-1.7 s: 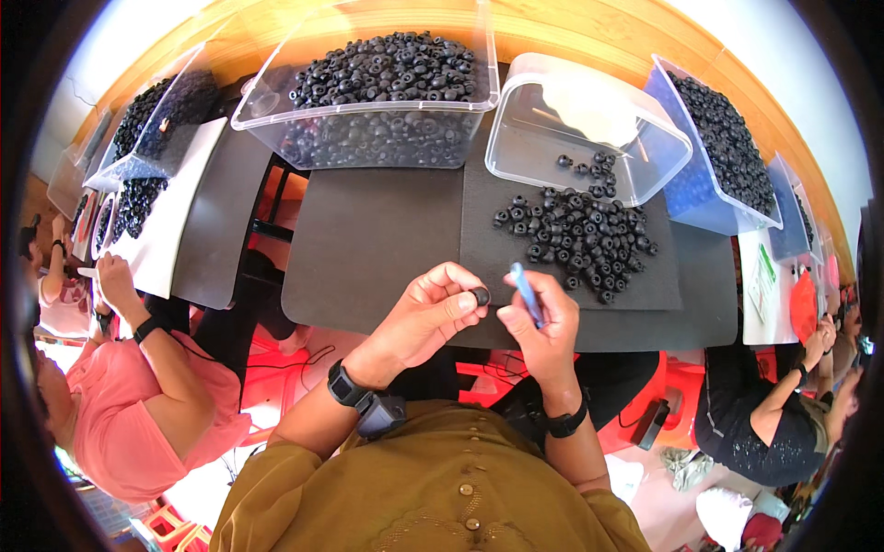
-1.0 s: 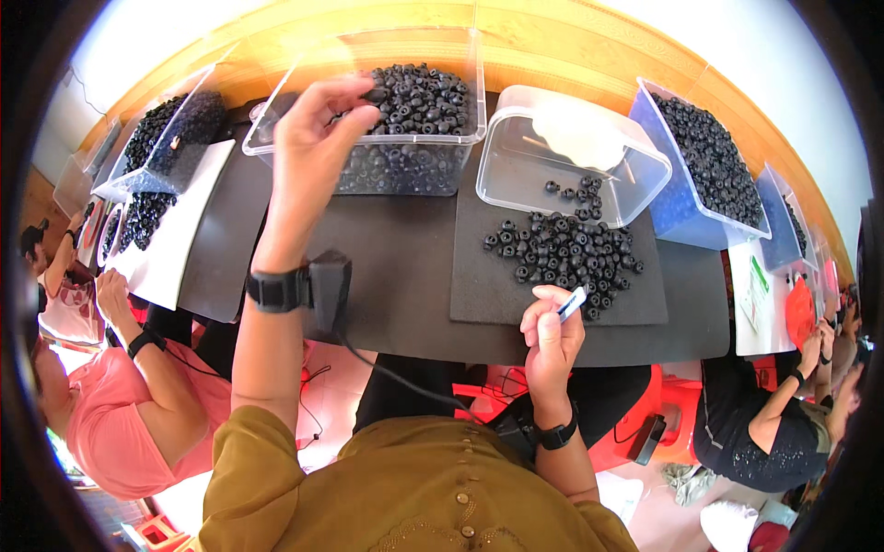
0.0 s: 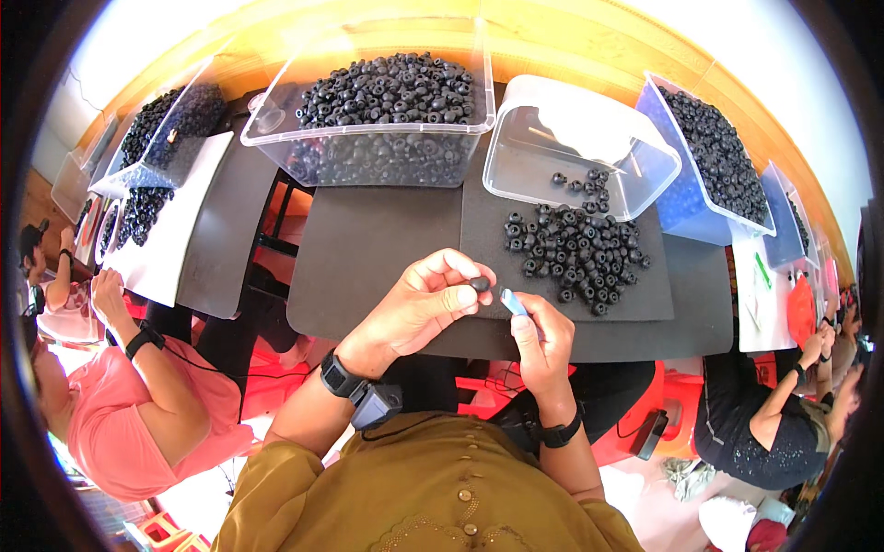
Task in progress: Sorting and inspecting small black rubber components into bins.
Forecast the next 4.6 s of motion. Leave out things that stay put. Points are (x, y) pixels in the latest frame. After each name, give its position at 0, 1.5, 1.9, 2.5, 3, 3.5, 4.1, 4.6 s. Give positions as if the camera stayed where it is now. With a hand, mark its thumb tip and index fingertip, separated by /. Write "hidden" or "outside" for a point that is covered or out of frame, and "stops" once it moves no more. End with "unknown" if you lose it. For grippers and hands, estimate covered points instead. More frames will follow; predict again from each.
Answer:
blue and white utility knife: (517, 306) (550, 314) (580, 300) (579, 301) (567, 308) (505, 310) stops
small black rubber grommet: (479, 284) (510, 330) hidden hidden hidden hidden hidden hidden
small black rubber grommet: hidden hidden hidden hidden (513, 254) (478, 276) (468, 286) (471, 284)
left hand: (468, 292)/(473, 276) (507, 344)/(505, 325) (423, 125)/(420, 97) (506, 269)/(512, 249) (510, 268)/(513, 254) (462, 282)/(468, 266) (454, 291)/(455, 275) (452, 286)/(462, 271)
right hand: (517, 312)/(511, 302) (510, 322)/(521, 315) (550, 305)/(539, 290) (555, 304)/(542, 284) (576, 307)/(546, 286) (505, 315)/(500, 306) (496, 318)/(495, 305) (496, 317)/(495, 304)

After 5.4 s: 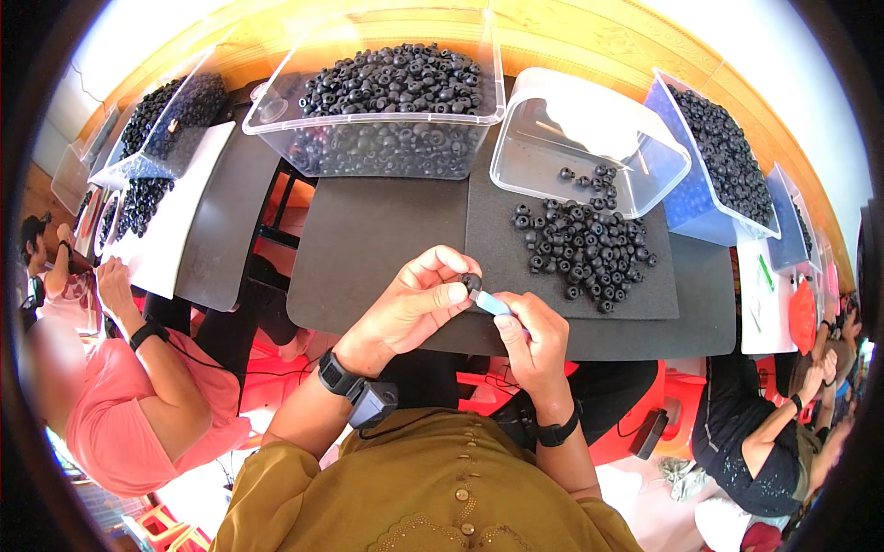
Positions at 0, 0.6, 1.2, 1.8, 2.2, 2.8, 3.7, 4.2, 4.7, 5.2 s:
blue and white utility knife: (497, 306) (540, 289) (549, 303) (578, 296) (574, 297) (509, 311) (504, 310) (535, 283) (550, 305) (568, 300)
small black rubber grommet: (471, 283) (472, 293) (513, 318) hidden hidden hidden hidden hidden hidden hidden
small black rubber grommet: (522, 222) (522, 222) (522, 222) (524, 224) (511, 246) (487, 283) (477, 286) (479, 310) (504, 308) (517, 314)
left hand: (459, 290)/(456, 271) (464, 303)/(457, 286) (509, 323)/(502, 308) (519, 233)/(526, 219) (508, 257)/(507, 237) (476, 289)/(485, 269) (464, 289)/(471, 272) (466, 312)/(477, 301) (491, 292)/(501, 295) (516, 316)/(512, 308)
right hand: (497, 313)/(499, 301) (537, 299)/(531, 285) (518, 311)/(523, 300) (548, 299)/(537, 291) (551, 300)/(537, 288) (509, 315)/(506, 307) (504, 314)/(503, 303) (536, 295)/(529, 288) (513, 319)/(519, 299) (529, 311)/(528, 305)

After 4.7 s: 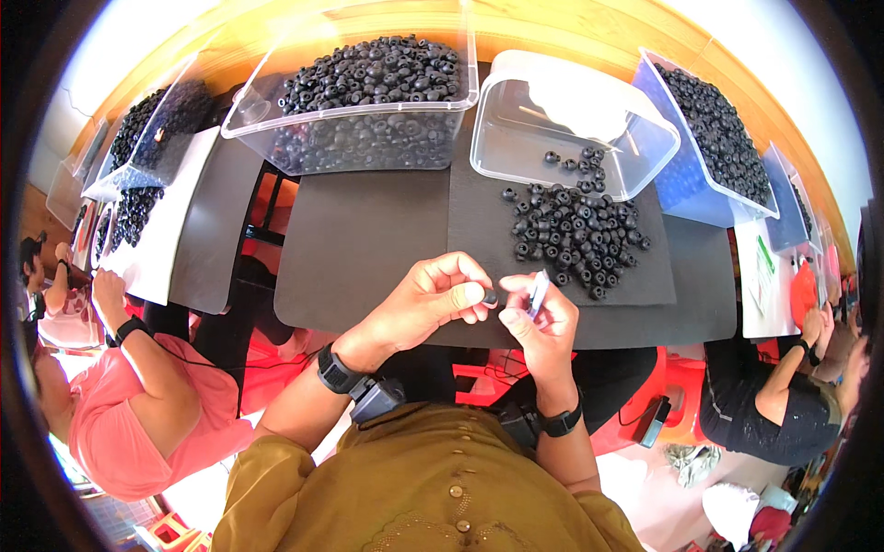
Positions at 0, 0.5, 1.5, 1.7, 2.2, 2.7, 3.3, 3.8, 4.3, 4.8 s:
blue and white utility knife: (537, 294) (556, 287) (547, 290) (563, 286) (483, 300) (481, 300) (518, 291) (545, 282) (491, 304) (487, 304)
small black rubber grommet: (489, 298) (503, 304) (500, 308) (486, 297) (453, 277) (451, 276) (472, 294) (497, 318) (463, 282) (459, 285)
left hand: (474, 283)/(486, 285) (501, 306)/(498, 298) (490, 306)/(496, 297) (479, 300)/(487, 295) (436, 267)/(447, 266) (434, 269)/(445, 266) (458, 288)/(467, 283) (488, 312)/(496, 306) (444, 272)/(457, 269) (442, 274)/(456, 274)
right hand: (499, 310)/(505, 289) (516, 300)/(514, 294) (503, 309)/(510, 292) (548, 293)/(530, 268) (486, 305)/(486, 301) (486, 304)/(486, 300) (485, 312)/(497, 291) (507, 296)/(502, 298) (493, 309)/(495, 303) (486, 311)/(490, 305)

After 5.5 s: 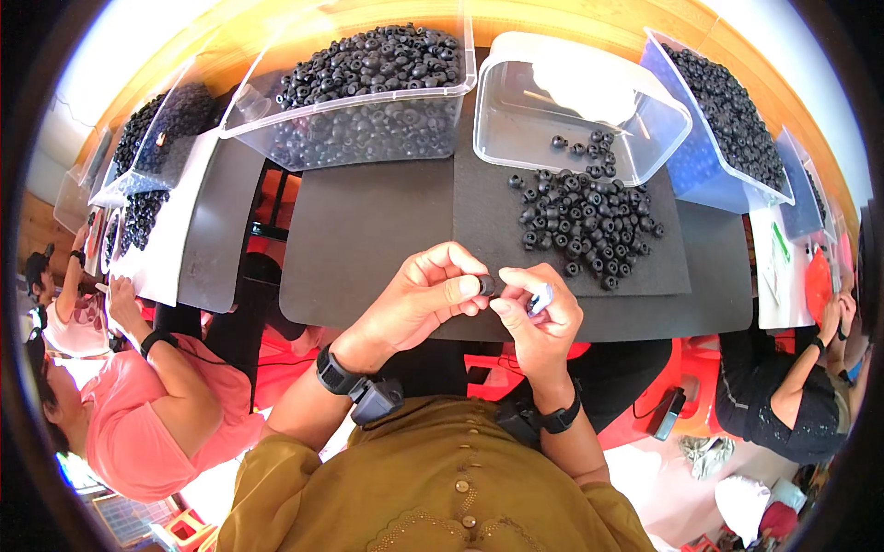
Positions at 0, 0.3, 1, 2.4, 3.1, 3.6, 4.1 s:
blue and white utility knife: (539, 299) (543, 323) (612, 282) (500, 286) (494, 287) (493, 287) (524, 278)
small black rubber grommet: hidden hidden hidden (464, 259) (461, 265) (461, 266) (489, 287)
left hand: (468, 280)/(478, 274) (477, 280)/(488, 276) (508, 204)/(515, 183) (449, 255)/(467, 243) (443, 260)/(456, 248) (447, 261)/(455, 250) (474, 284)/(480, 274)
right hand: (493, 299)/(503, 276) (497, 297)/(507, 287) (578, 274)/(582, 259) (501, 292)/(503, 284) (494, 294)/(500, 284) (497, 293)/(502, 286) (488, 301)/(503, 278)

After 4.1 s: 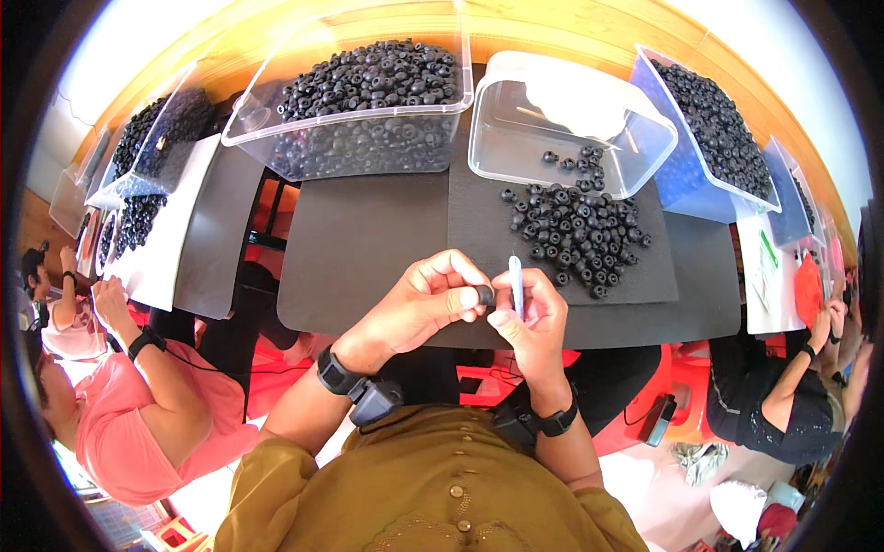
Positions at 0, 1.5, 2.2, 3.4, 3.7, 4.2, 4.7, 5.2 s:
blue and white utility knife: (517, 287) (523, 283) (488, 296) (527, 262) (535, 283) (546, 281) (596, 285) (591, 285)
small black rubber grommet: (507, 195) (480, 256) hidden (458, 294) (477, 282) (500, 307) hidden hidden
left hand: (470, 292)/(475, 284) (467, 254)/(482, 243) unknown
right hand: (482, 309)/(497, 287) (517, 295)/(510, 283) (488, 302)/(491, 294) (521, 281)/(517, 279) (499, 300)/(514, 278) (511, 297)/(508, 290) (564, 282)/(551, 279) (560, 285)/(542, 270)

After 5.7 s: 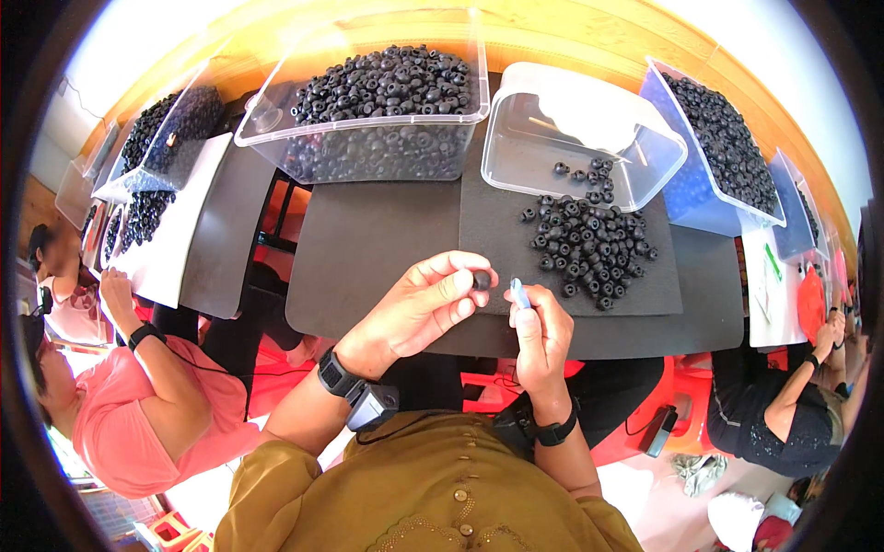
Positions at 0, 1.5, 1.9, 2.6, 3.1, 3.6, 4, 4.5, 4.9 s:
blue and white utility knife: (521, 297) (487, 309) (487, 303) (539, 298) (596, 288) (586, 290) (531, 300) (495, 305) (491, 306)
small black rubber grommet: (481, 280) (462, 284) (460, 286) (502, 314) hidden hidden hidden hidden hidden
small black rubber grommet: (528, 215) (528, 215) (528, 215) (528, 215) (528, 215) (513, 226) (478, 273) (469, 277) (468, 281)
left hand: (463, 273)/(482, 264) (444, 280)/(456, 273) (445, 282)/(454, 280) (494, 308)/(498, 302) (511, 205)/(517, 196) (503, 216)/(519, 214) (463, 269)/(481, 257) (452, 272)/(468, 263) (452, 276)/(466, 269)
right hand: (521, 306)/(512, 299) (484, 317)/(492, 305) (499, 306)/(504, 297) (508, 315)/(513, 299) (564, 294)/(551, 285) (560, 296)/(548, 281) (526, 309)/(518, 294) (494, 312)/(495, 303) (490, 313)/(494, 303)

